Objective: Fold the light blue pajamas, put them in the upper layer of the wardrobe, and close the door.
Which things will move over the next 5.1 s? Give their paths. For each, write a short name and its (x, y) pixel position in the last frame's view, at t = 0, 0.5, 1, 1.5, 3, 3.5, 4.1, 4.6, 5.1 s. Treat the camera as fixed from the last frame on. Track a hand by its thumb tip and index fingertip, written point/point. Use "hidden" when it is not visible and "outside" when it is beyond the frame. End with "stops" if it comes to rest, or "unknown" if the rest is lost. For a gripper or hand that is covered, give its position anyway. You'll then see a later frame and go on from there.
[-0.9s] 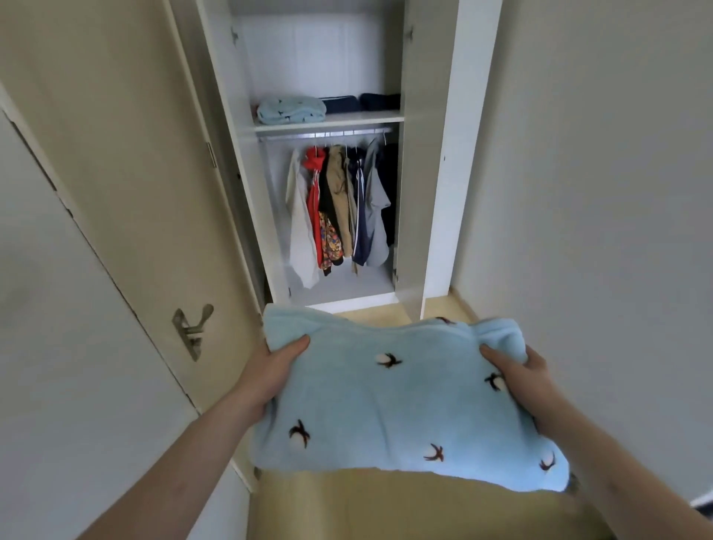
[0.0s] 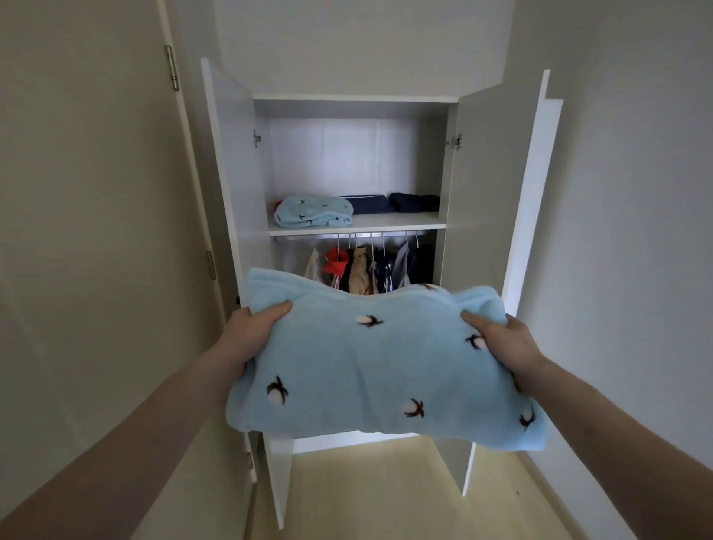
folded light blue pajamas: (381, 362) (382, 276) (383, 231) (378, 205) (395, 200) stops
left hand: (291, 301)/(283, 309) (318, 235)/(311, 241) (337, 202)/(329, 206) (340, 181)/(336, 184) (384, 205)/(379, 194) (384, 208)/(376, 194) (362, 237)/(358, 220) (325, 262)/(322, 244) (261, 249)/(230, 228)
right hand: (464, 312)/(472, 314) (440, 242)/(447, 247) (423, 208)/(425, 212) (410, 187)/(416, 191) (401, 195)/(401, 192) (401, 196)/(403, 189) (391, 227)/(398, 219) (356, 251)/(356, 238) (334, 254)/(331, 235)

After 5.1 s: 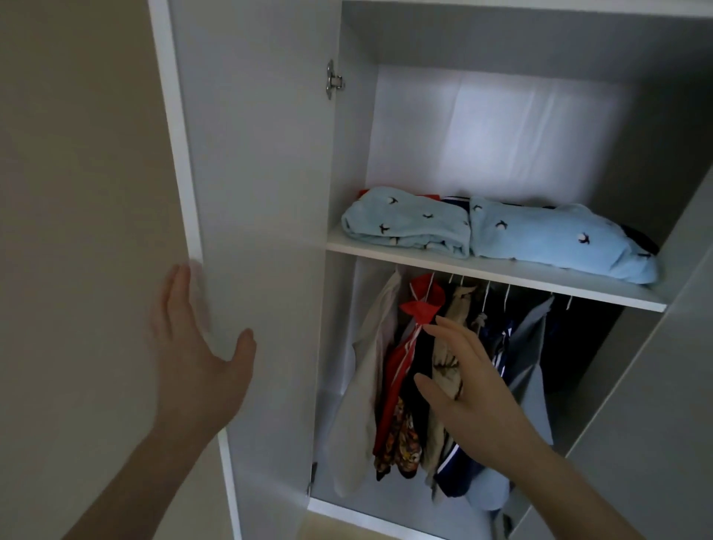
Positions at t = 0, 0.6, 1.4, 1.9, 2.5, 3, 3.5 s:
white wardrobe door: (265, 289) (309, 267) (384, 251) (381, 240) (388, 229) stops
white wardrobe door: (655, 434) (655, 434) outside outside outside (633, 258) (618, 246)
left hand: (247, 330)/(184, 273) (355, 346)/(331, 284) (496, 324)/(499, 262) (471, 302)/(476, 238) (468, 298)/(477, 236) (451, 280)/(460, 222) (442, 281)/(453, 223)
right hand: (417, 376)/(421, 327) (537, 408)/(550, 359) outside outside (642, 325)/outside (544, 295)/(584, 246) (523, 293)/(550, 239)

